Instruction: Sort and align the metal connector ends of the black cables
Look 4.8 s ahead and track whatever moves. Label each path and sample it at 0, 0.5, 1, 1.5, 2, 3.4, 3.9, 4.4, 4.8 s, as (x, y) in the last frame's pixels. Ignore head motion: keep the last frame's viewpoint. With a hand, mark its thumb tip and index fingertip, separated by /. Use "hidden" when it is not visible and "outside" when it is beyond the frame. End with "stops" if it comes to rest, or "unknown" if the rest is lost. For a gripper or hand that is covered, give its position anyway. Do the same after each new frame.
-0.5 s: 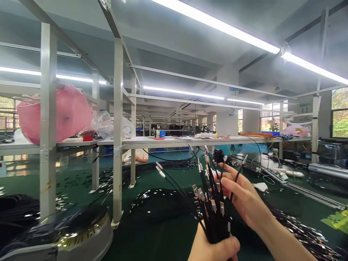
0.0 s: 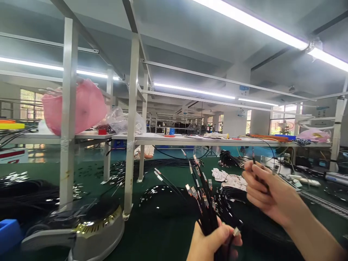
bundle of black cables with metal connectors: (209, 217) (220, 232) (212, 226) (211, 225) (222, 239) (209, 232) (233, 246) (232, 254) (225, 254)
left hand: (229, 226)/(221, 228) (247, 256)/(233, 241) (222, 219)/(221, 227) (220, 217)/(215, 223) (238, 238)/(232, 235) (224, 226)/(217, 230) outside outside/(238, 259) (237, 242)/(233, 253)
right hand: (248, 165)/(244, 170) (230, 186)/(230, 175) (232, 177)/(227, 168) (247, 192)/(237, 185) (235, 236)/(237, 241) unknown

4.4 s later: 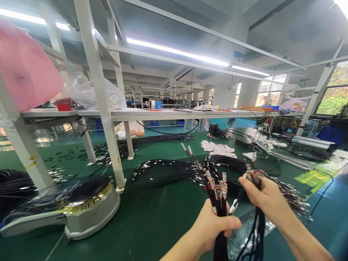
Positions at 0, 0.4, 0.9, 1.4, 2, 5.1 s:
bundle of black cables with metal connectors: (221, 210) (215, 211) (221, 211) (217, 211) (222, 212) (191, 210)
left hand: (240, 218)/(226, 212) (226, 201)/(221, 208) (237, 209)/(230, 208) (227, 200)/(223, 202) (231, 196)/(228, 195) (198, 231)/(186, 191)
right hand: (238, 178)/(248, 188) (235, 182)/(240, 193) (226, 194)/(229, 203) (221, 212)/(223, 222) (218, 182)/(211, 176) (167, 180)/(172, 182)

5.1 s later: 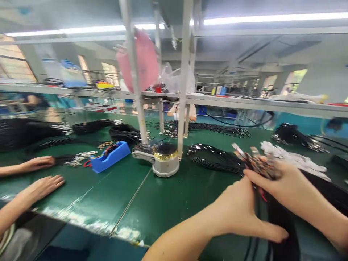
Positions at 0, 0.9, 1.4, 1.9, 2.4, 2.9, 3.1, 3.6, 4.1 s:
bundle of black cables with metal connectors: (277, 210) (222, 186) (225, 188) (267, 204) (321, 229) outside outside hidden outside
left hand: (292, 237)/(269, 189) (236, 191)/(232, 187) (239, 194)/(231, 180) (308, 214)/(296, 194) outside unknown
right hand: (244, 168)/(249, 173) (226, 169)/(220, 166) (223, 153)/(225, 151) (248, 246)/(247, 246) outside/(289, 251) outside outside outside outside

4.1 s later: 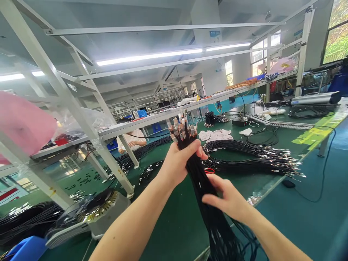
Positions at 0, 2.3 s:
bundle of black cables with metal connectors: (204, 192) (172, 242)
left hand: (203, 140)/(201, 153) (135, 195)/(135, 189)
right hand: (204, 190)/(201, 177) outside

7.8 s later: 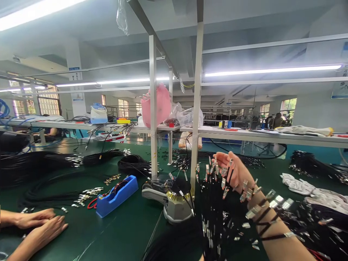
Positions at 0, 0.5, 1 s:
bundle of black cables with metal connectors: (216, 214) (219, 217) (213, 226)
right hand: (224, 154)/(219, 158) (218, 170)/(212, 164) (233, 185)/(229, 183)

